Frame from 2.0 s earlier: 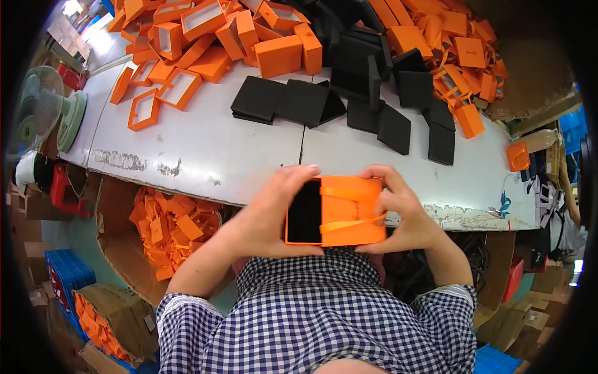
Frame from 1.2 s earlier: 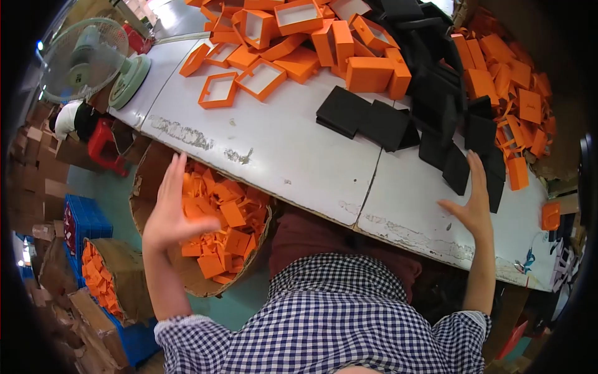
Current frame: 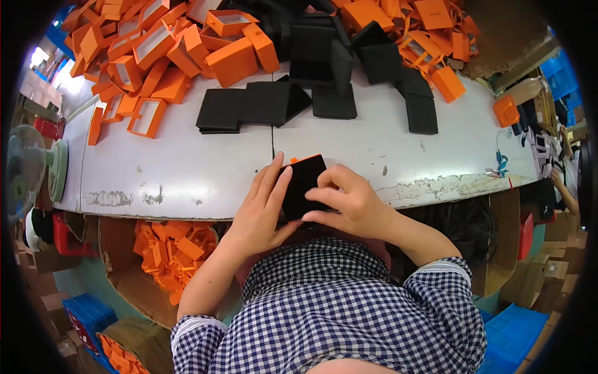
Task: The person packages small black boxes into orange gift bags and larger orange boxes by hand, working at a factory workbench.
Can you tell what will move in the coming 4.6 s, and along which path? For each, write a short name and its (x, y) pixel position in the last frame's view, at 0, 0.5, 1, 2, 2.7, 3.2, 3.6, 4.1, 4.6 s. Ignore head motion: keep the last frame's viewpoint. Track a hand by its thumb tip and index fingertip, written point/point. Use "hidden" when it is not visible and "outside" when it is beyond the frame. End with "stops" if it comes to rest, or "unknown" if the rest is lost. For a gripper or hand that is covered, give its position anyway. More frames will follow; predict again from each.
orange box tray: (304, 187) (302, 183) (309, 183) (275, 194) (301, 211) (281, 234) hidden hidden hidden
black foam insert: (304, 187) (300, 184) (306, 184) (276, 193) (301, 210) (286, 230) hidden hidden hidden
orange gift bag sleeve: (448, 83) (448, 83) (445, 82) (384, 166) (364, 185) (329, 210) (187, 248) hidden hidden
orange box tray: (147, 117) (147, 117) (147, 117) (147, 117) (147, 117) (147, 117) (147, 117) (145, 123) (311, 190)
black foam insert: (421, 114) (421, 114) (421, 114) (421, 114) (421, 114) (421, 114) (415, 107) (406, 98) (315, 188)
left hand: (297, 220)/(290, 167) (295, 218)/(289, 204) (302, 216)/(316, 186) (276, 224)/(269, 174) (301, 247)/(286, 166) (313, 265)/(291, 160) (203, 291)/(146, 193) (150, 135)/(136, 132) (308, 221)/(290, 151)
right hand: (310, 209)/(314, 191) (306, 246)/(304, 195) (438, 94)/(459, 82) (349, 160)/(349, 147) (381, 220)/(394, 177) (344, 238)/(358, 196) (392, 158)/(404, 95) (409, 110)/(412, 92) (321, 183)/(312, 151)

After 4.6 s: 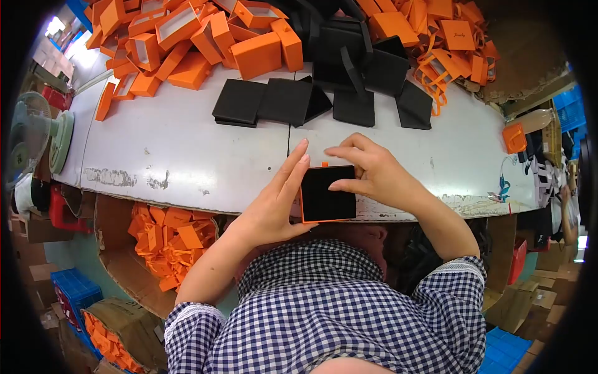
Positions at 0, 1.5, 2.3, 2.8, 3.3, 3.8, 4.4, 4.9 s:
orange box tray: (326, 194) (261, 193) (262, 190) (295, 222) hidden hidden hidden hidden
black foam insert: (329, 193) (261, 193) (260, 191) (295, 221) hidden hidden hidden hidden
orange gift bag sleeve: hidden (369, 182) (368, 182) (354, 207) (271, 234) hidden hidden hidden
orange box tray: (105, 101) (105, 101) (105, 101) (105, 101) (105, 101) (101, 98) (198, 174) (313, 188)
black foam insert: (415, 105) (415, 105) (415, 105) (415, 105) (415, 105) (422, 92) (356, 161) (313, 185)
left hand: (317, 223)/(311, 154) (264, 220)/(263, 174) (270, 226)/(237, 155) (292, 251)/(286, 159) (275, 282)/(254, 182) (133, 108)/(101, 98) (200, 200)/(192, 181) (310, 220)/(308, 169)
right hand: (335, 188)/(330, 156) (372, 175)/(370, 139) (376, 217)/(396, 194) (372, 241)/(387, 206) (339, 242)/(339, 183) (429, 110)/(428, 91) (363, 164)/(359, 139) (321, 193)/(325, 180)

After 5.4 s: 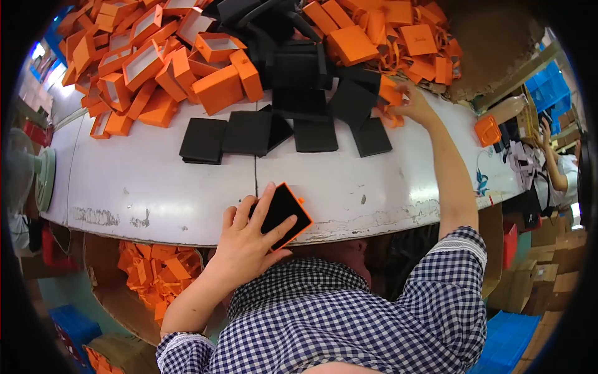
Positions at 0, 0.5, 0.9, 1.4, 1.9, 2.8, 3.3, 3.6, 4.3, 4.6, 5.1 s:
orange box tray: (283, 215) (279, 211) (253, 221) (250, 220) (258, 263) hidden hidden hidden hidden hidden hidden
black foam insert: (283, 215) (275, 210) (252, 218) (252, 218) (270, 250) hidden hidden hidden hidden hidden hidden
orange gift bag sleeve: (391, 92) (376, 198) (353, 201) (346, 201) (329, 225) (184, 279) hidden hidden hidden hidden hidden
orange box tray: hidden hidden hidden hidden hidden hidden hidden hidden (251, 217) (264, 221) (282, 217)
black foam insert: (299, 101) (299, 101) (299, 101) (299, 101) (299, 101) (299, 101) (309, 97) (315, 192) (322, 187) (282, 215) (283, 217)
left hand: (284, 251)/(293, 219) (264, 246)/(263, 206) (254, 242)/(241, 213) (256, 240)/(243, 198) (277, 279)/(257, 201) (186, 284)/(133, 214) (167, 181)/(131, 141) (207, 131)/(177, 90) (253, 240)/(242, 236) (276, 246)/(244, 189) (279, 245)/(290, 220)
right hand: (390, 108)/(394, 89) (345, 171)/(368, 179) (330, 195)/(336, 175) (359, 209)/(371, 201) (356, 253)/(369, 219) (320, 150)/(325, 114) (327, 111)/(319, 93) (340, 202)/(327, 186) (324, 220)/(331, 181) (291, 246)/(278, 208) (315, 209)/(315, 174)

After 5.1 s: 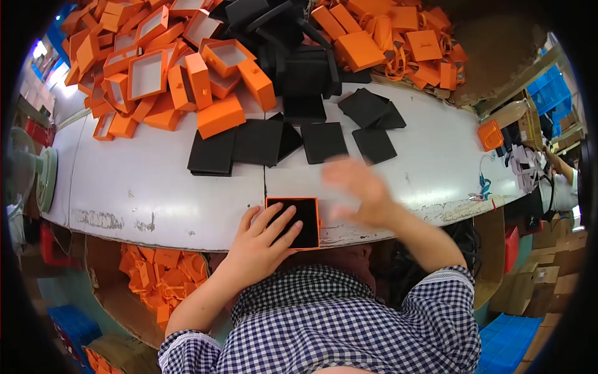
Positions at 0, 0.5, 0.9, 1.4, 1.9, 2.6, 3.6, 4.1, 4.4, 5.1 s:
orange box tray: (292, 223) (295, 220) (273, 227) (267, 227) (251, 229) (271, 262) hidden hidden hidden hidden
black foam insert: (292, 223) (294, 220) (273, 227) (267, 227) (250, 230) (268, 263) hidden hidden hidden hidden
orange gift bag sleeve: hidden (362, 39) (384, 143) (347, 192) (345, 189) (326, 223) (267, 270) hidden hidden hidden
orange gift bag sleeve: hidden hidden (422, 129) (438, 206) stops
orange box tray: (221, 115) (221, 115) (221, 115) (221, 115) (221, 115) (221, 115) (221, 115) (226, 114) (229, 111) (315, 224)
black foam insert: (374, 145) (374, 145) (374, 145) (374, 145) (374, 145) (374, 145) (374, 145) (363, 136) (388, 123) (314, 222)
left hand: (288, 250)/(301, 225) (294, 247)/(307, 222) (268, 261)/(266, 213) (268, 249)/(252, 223) (257, 256)/(228, 203) (276, 294)/(235, 214) (285, 304)/(241, 225) (239, 144)/(219, 105) (235, 128)/(228, 89) (298, 249)/(296, 201)
right hand: (326, 215)/(326, 180) (363, 57)/(372, 43) (415, 136)/(400, 133) (357, 198)/(366, 183) (310, 181)/(305, 177) (347, 242)/(355, 214) (286, 295)/(270, 252) (363, 155)/(372, 131) (403, 126)/(403, 118) (318, 216)/(318, 200)

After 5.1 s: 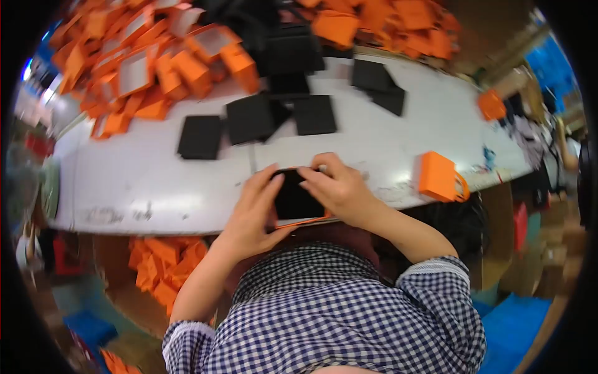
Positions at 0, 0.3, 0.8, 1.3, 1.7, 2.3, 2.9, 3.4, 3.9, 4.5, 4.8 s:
orange gift bag sleeve: (436, 176) (437, 174) (398, 174) (346, 174) (346, 185) (344, 176) (323, 203) (321, 214) (195, 258) hidden hidden
orange box tray: (301, 196) (293, 198) (280, 197) (270, 182) (259, 187) (250, 194) (266, 231) (261, 230) hidden hidden hidden
black foam insert: (299, 194) (303, 197) (294, 199) (269, 183) (243, 201) (238, 200) (249, 241) (240, 237) hidden hidden hidden
black foam insert: (315, 115) (315, 115) (315, 115) (315, 115) (315, 115) (315, 115) (315, 115) (315, 115) (315, 115) (326, 119) (350, 121)
orange box tray: (136, 72) (136, 72) (136, 72) (136, 72) (136, 72) (136, 72) (136, 72) (136, 72) (136, 72) (137, 74) (185, 123)
left hand: (289, 226)/(281, 174) (281, 224)/(274, 176) (275, 222)/(272, 179) (273, 231)/(252, 178) (268, 213)/(248, 178) (261, 224)/(230, 169) (272, 262)/(229, 183) (269, 264)/(234, 178) (217, 291)/(160, 218) (177, 95)/(173, 47) (175, 157)/(140, 87)
right hand: (307, 190)/(306, 172) (416, 197)/(427, 148) (419, 200)/(413, 173) (378, 156)/(378, 111) (329, 154)/(332, 142) (356, 207)/(370, 184) (347, 234)/(357, 197) (343, 244)/(350, 209) (287, 242)/(268, 193) (337, 132)/(339, 117) (367, 100)/(358, 96)

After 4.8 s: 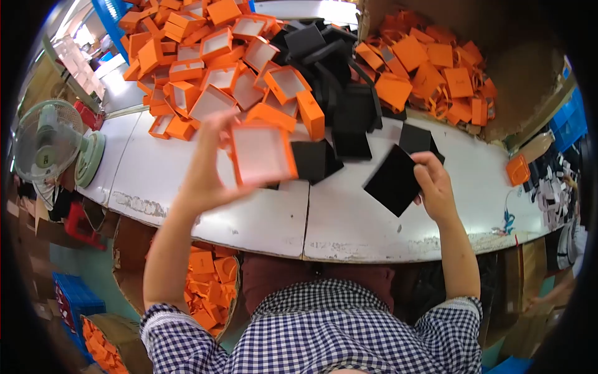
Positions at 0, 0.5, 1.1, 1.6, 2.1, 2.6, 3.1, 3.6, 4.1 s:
black foam insert: (396, 180) (331, 234) (329, 227) (322, 225) (322, 223) (315, 227) (314, 228) (314, 229) (302, 226)
orange box tray: (263, 153) (330, 235) (330, 226) (313, 230) (312, 233) (315, 227) (313, 228) (314, 229) (301, 226)
orange gift bag sleeve: (393, 91) (393, 91) (393, 91) (400, 106) (399, 150) (394, 211) (393, 212) (396, 208) (404, 215)
left hand: (252, 180)/(237, 113) (321, 261)/(321, 209) (321, 252)/(342, 239) (320, 254)/(328, 238) (326, 254)/(332, 241) (317, 253)/(328, 235) (316, 251)/(329, 234) (308, 255)/(307, 219) (297, 250)/(290, 215)
right hand: (413, 166)/(407, 161) (340, 227)/(345, 221) (395, 114)/(410, 86) (411, 109)/(417, 85) (410, 95)/(418, 70) (398, 226)/(409, 180) (567, 230)/(570, 233) (394, 237)/(401, 190) (405, 188)/(415, 182)

